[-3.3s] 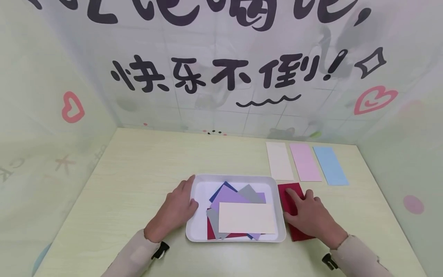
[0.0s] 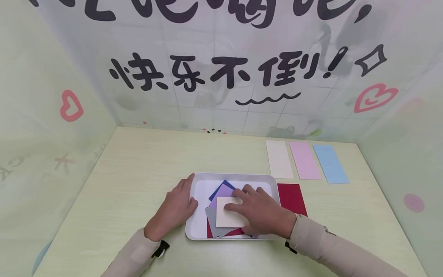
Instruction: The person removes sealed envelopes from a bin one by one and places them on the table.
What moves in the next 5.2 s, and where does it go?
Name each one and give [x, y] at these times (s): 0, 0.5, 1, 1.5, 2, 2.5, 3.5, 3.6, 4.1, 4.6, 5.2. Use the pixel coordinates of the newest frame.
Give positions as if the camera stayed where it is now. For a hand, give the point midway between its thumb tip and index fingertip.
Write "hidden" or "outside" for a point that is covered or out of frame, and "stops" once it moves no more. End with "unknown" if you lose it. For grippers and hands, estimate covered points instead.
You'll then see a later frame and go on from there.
cream envelope: [244, 213] [250, 204] [274, 200] [303, 201] [320, 208] [323, 211] stops
purple envelope: [223, 192] [223, 192] [223, 192] [223, 192] [223, 192] [223, 192] [223, 192] [223, 192] [223, 192] [238, 211] [239, 211]
right hand: [227, 218] [235, 209] [257, 198] [285, 192] [302, 197] [305, 199] [278, 189] [272, 188] [242, 188] [222, 202] [221, 208]

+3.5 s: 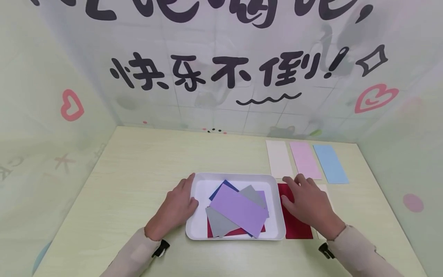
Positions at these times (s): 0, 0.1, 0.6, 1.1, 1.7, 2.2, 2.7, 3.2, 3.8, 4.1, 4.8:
purple envelope: [239, 210] [239, 210] [239, 210] [239, 210] [239, 210] [242, 205] [247, 200] [248, 198] [247, 201] [246, 198] [247, 195]
right hand: [278, 189] [273, 188] [243, 188] [222, 202] [222, 208] [224, 205] [229, 203] [232, 201] [232, 203] [233, 201] [234, 199]

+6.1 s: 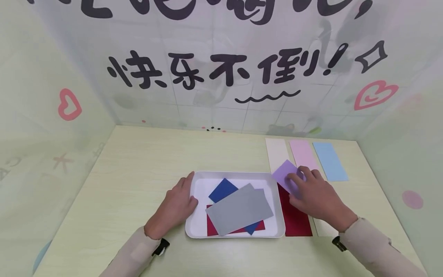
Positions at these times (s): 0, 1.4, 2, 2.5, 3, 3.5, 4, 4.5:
purple envelope: [300, 189] [346, 207] [352, 212] stops
gray envelope: [241, 211] [241, 211] [241, 211] [241, 211] [241, 211] [241, 211] [244, 219] [246, 219]
left hand: [188, 184] [188, 184] [188, 184] [188, 183] [205, 181] [235, 205] [237, 215] [234, 209]
right hand: [285, 187] [329, 199] [334, 201] [332, 192] [287, 182] [262, 175] [261, 179] [262, 180]

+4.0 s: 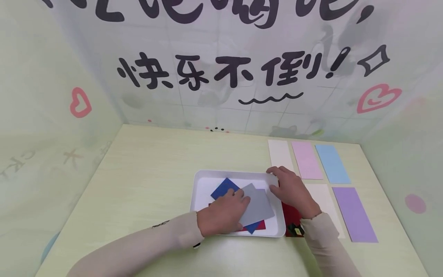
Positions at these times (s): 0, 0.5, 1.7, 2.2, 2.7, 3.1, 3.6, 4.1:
gray envelope: [244, 211] [244, 211] [242, 210] [243, 210] [242, 207] [239, 196] [219, 169] [199, 152]
left hand: [238, 213] [236, 207] [238, 211] [238, 210] [239, 211] [232, 197] [213, 171] [193, 154]

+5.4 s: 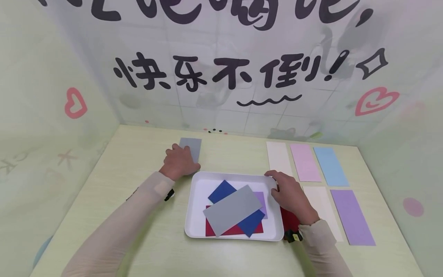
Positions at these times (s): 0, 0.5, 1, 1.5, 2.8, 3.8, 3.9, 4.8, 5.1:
left hand: [185, 159] [187, 159] [188, 159] [197, 157] [235, 212] stops

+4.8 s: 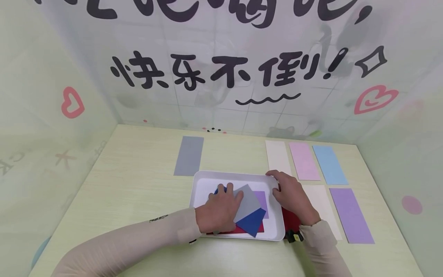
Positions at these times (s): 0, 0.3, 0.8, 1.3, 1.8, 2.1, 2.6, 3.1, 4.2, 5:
gray envelope: [233, 209] [233, 208] [236, 200] [216, 181] [193, 164] [177, 161] [162, 152] stops
left hand: [230, 209] [232, 209] [232, 201] [214, 178] [189, 160] [175, 155] [160, 151] [159, 153] [183, 149] [232, 204]

